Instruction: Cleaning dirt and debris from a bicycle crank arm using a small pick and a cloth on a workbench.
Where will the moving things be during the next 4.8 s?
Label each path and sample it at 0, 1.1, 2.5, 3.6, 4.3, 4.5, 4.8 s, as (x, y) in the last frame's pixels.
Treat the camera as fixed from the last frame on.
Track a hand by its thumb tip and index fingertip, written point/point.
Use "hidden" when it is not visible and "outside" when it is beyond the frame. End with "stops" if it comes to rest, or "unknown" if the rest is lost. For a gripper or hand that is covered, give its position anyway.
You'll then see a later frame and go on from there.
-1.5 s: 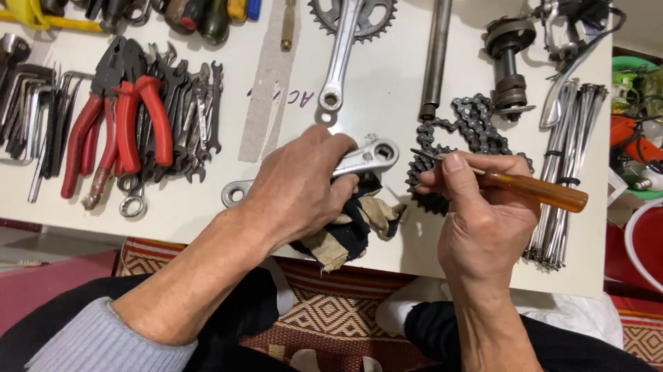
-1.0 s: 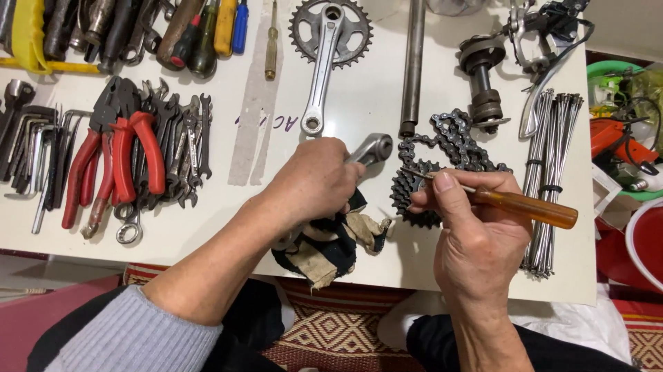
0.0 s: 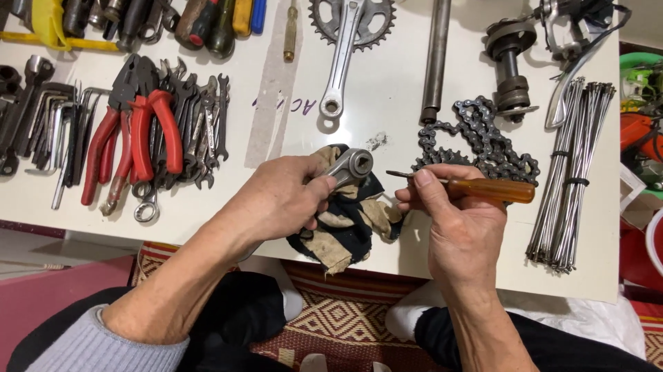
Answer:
small screwdriver pick with amber handle: (462, 186) (477, 187) (409, 212) (403, 220) (434, 205) (454, 196) (440, 196)
left hand: (334, 178)/(329, 201) (344, 196)/(338, 177) (337, 201)/(335, 176) (338, 200)/(336, 176) (339, 200)/(335, 175) (344, 198)/(337, 175) (345, 200)/(338, 176)
right hand: (421, 174)/(426, 174) (435, 170)/(443, 169) (377, 188)/(381, 185) (374, 192)/(376, 190) (398, 184)/(398, 179) (413, 176)/(421, 172) (404, 179)/(409, 177)

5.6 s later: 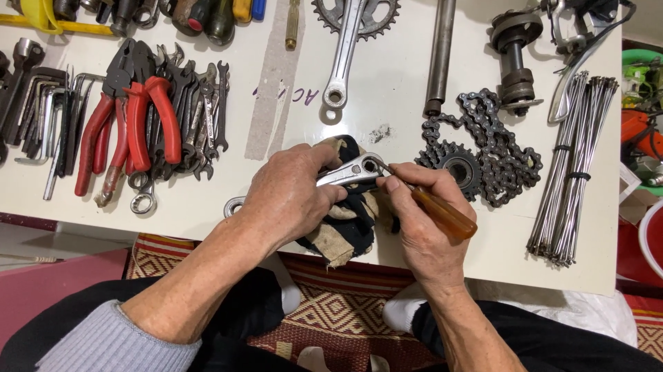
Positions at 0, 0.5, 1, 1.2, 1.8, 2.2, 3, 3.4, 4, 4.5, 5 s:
small screwdriver pick with amber handle: (427, 200) (424, 201) (425, 200) (423, 200) (418, 202) (421, 201) (437, 181) (429, 181) (428, 179) (431, 178) (436, 170)
right hand: (393, 183)/(397, 170) (390, 183)/(394, 170) (391, 181)/(394, 170) (390, 182)/(394, 170) (385, 185)/(388, 174) (390, 182)/(395, 172) (400, 161)/(408, 163) (391, 160)/(397, 162) (391, 158)/(398, 167) (389, 161)/(396, 170) (398, 159)/(406, 170)

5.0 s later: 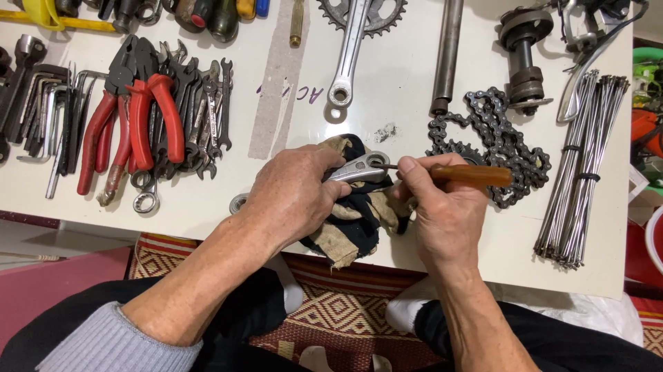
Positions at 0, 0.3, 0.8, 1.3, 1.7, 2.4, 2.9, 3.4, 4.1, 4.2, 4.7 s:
silver crank arm without chainring: (343, 174) (351, 159) (387, 152) (394, 126) (351, 125) (357, 147) (354, 149) (343, 173) (339, 168) stops
small screwdriver pick with amber handle: (443, 172) (487, 173) (529, 182) (500, 196) (429, 211) (434, 203) (432, 208) (499, 195) (441, 206) (439, 206) (434, 207)
left hand: (350, 188)/(343, 169) (360, 171)/(348, 173) (400, 148)/(387, 178) (405, 128)/(395, 140) (368, 155)/(350, 125) (367, 173)/(355, 137) (365, 175)/(351, 143) (350, 197)/(347, 167) (345, 186)/(353, 165) stops
right hand: (404, 160)/(412, 171) (447, 151)/(452, 159) (486, 156)/(491, 165) (453, 183)/(452, 188) (446, 239)/(446, 237) (440, 228)/(441, 230) (440, 230)/(441, 233) (454, 181)/(460, 173) (408, 196)/(411, 185) (404, 195)/(409, 185) (401, 192)/(404, 187)

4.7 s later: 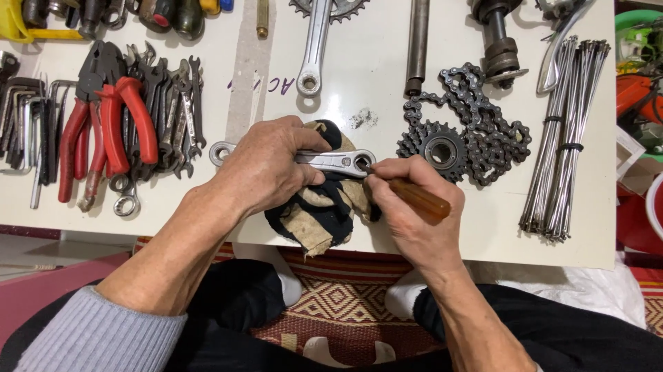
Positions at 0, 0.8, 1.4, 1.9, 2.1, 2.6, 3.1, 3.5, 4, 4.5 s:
silver crank arm without chainring: (313, 159) (312, 159) (312, 159) (312, 162) (313, 163) (314, 167) (316, 167) (319, 163) (340, 168) (338, 172)
small screwdriver pick with amber handle: (407, 191) (412, 196) (412, 187) (420, 179) (415, 181) (405, 189) (410, 185) (443, 183) (479, 183) (483, 131)
left hand: (321, 176)/(329, 152) (320, 176)/(328, 154) (321, 174)/(328, 153) (318, 176)/(326, 153) (319, 178)/(327, 154) (316, 183)/(323, 156) (316, 182)/(323, 156) (325, 176)/(323, 161) (362, 132)/(369, 159) (359, 134)/(369, 156)
right hand: (373, 178)/(376, 173) (375, 180)/(381, 175) (372, 173)/(377, 170) (379, 170)/(382, 163) (375, 169)/(380, 165) (370, 165)/(379, 169) (371, 175)/(378, 171) (392, 157)/(409, 150) (433, 139)/(446, 130) (430, 144)/(439, 133)

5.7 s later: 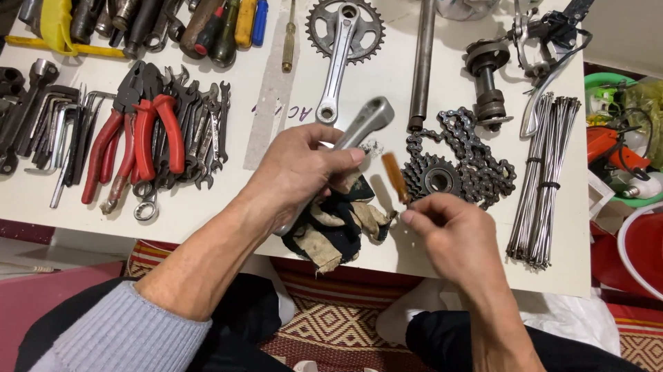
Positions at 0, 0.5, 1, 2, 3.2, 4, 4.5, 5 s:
silver crank arm without chainring: (337, 155) (332, 179) (332, 186) (339, 200) (345, 193) (349, 189) stops
small screwdriver pick with amber handle: (401, 192) (425, 184) (451, 176) (415, 214) (383, 222) (379, 223) (378, 223) (411, 218)
left hand: (361, 155)/(342, 148) (346, 145)/(355, 163) (347, 151)/(362, 173) (365, 180)/(352, 202) (358, 185)/(345, 202) (360, 191)/(348, 214) (362, 191)/(348, 212) (359, 187)/(350, 209)
right hand: (405, 217)/(407, 215) (414, 205)/(415, 205) (432, 190)/(427, 183) (391, 198)/(396, 184) (373, 199)/(369, 198) (374, 200)/(369, 200) (370, 199)/(369, 197) (402, 190)/(399, 191)

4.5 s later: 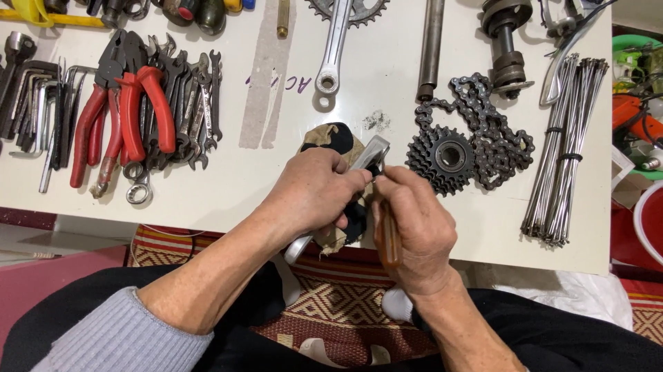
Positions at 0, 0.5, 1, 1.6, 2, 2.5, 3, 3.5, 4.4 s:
silver crank arm without chainring: (354, 177) (353, 177) (335, 172) (334, 166) (334, 162) (328, 158) (335, 153) (405, 150) (431, 142)
small screwdriver pick with amber handle: (385, 215) (423, 209) (422, 233) (431, 212) (416, 193) (426, 213) (436, 234) stops
black and beige cloth: (342, 202) (342, 202) (342, 202) (342, 202) (342, 202) (355, 199) (516, 125) (462, 124) (516, 80)
left hand: (367, 180)/(352, 202) (364, 175)/(355, 199) (352, 136)/(356, 159) (351, 134)/(359, 145) (354, 133)/(358, 142) (351, 137)/(356, 146) (340, 116)/(368, 135) (398, 168)/(422, 124) (470, 160)/(456, 169)
right hand: (376, 188)/(375, 186) (411, 178)/(408, 178) (417, 194)/(411, 200) (432, 216)/(427, 217) (410, 210)/(405, 199) (378, 191)/(374, 180) (541, 125)/(532, 87) (471, 100)/(475, 82) (533, 77)/(547, 44)

